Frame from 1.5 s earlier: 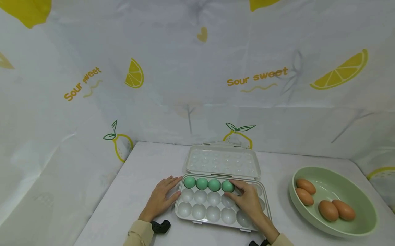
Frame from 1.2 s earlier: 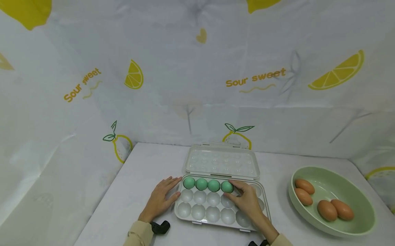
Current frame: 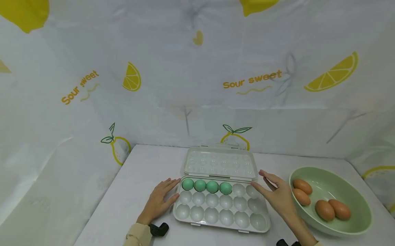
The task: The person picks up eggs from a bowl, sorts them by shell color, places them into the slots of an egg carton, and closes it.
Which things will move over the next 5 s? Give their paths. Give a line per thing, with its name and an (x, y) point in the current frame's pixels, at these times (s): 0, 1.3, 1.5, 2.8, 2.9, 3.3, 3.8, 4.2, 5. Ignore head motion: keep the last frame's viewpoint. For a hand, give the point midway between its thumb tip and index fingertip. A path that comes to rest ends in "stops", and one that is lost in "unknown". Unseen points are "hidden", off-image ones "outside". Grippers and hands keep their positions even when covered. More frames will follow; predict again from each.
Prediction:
brown egg: (301, 197) (301, 197) (301, 197) (302, 200) (302, 200) (303, 199) (304, 193) (308, 189) (274, 179)
right hand: (261, 178) (315, 195) (313, 197) (305, 201) (305, 200) (305, 202) (307, 194) (312, 187) (280, 178)

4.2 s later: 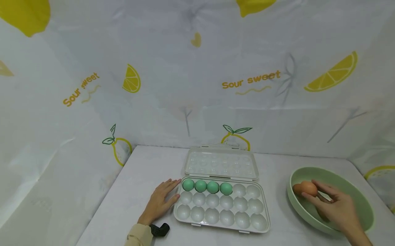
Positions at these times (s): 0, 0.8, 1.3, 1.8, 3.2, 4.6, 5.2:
brown egg: (309, 189) (274, 179) (241, 178) (208, 183) (186, 197) stops
right hand: (312, 187) (280, 179) (245, 178) (212, 184) (187, 198) (209, 187) (258, 176)

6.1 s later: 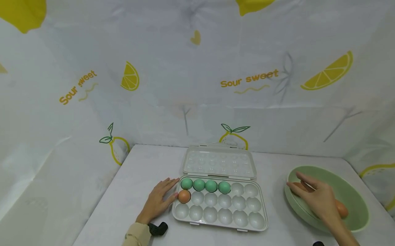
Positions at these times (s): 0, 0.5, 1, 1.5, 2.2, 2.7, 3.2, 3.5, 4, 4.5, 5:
brown egg: (298, 188) (298, 188) (300, 189) (300, 192) (299, 190) (304, 183) (304, 182) (301, 180) (286, 180) (266, 182) (244, 184)
right hand: (299, 180) (303, 186) (303, 190) (304, 192) (304, 189) (309, 182) (310, 179) (307, 178) (292, 178) (271, 181) (248, 184)

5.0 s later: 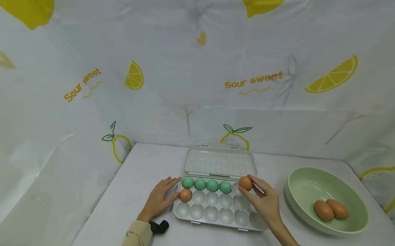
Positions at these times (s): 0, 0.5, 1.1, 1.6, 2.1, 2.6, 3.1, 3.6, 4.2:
brown egg: (246, 184) (227, 188) (209, 191) (200, 194) stops
right hand: (249, 184) (230, 188) (212, 192) (203, 195) (201, 198) (200, 198) (201, 196) (210, 191) (241, 185)

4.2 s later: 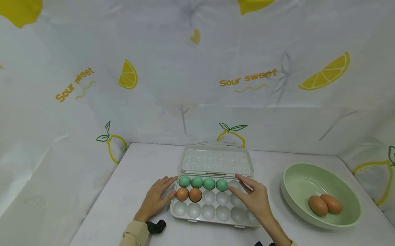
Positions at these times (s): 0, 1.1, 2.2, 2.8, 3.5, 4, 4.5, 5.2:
brown egg: (318, 205) hidden (317, 205) (315, 205) (314, 193) (307, 183) (302, 180) (293, 179)
right hand: (237, 183) (298, 185) (324, 200) (318, 205) (314, 191) (314, 182) (309, 179) (300, 180)

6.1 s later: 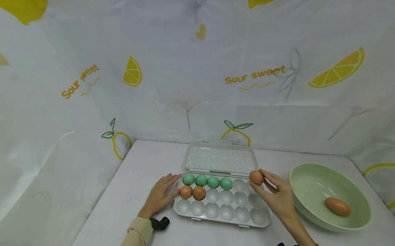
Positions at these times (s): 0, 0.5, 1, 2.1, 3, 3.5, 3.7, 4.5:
brown egg: (256, 178) (233, 181) (217, 190) (212, 195) stops
right hand: (261, 179) (239, 182) (221, 191) (216, 197) (222, 192) (247, 184) (260, 180) (301, 178)

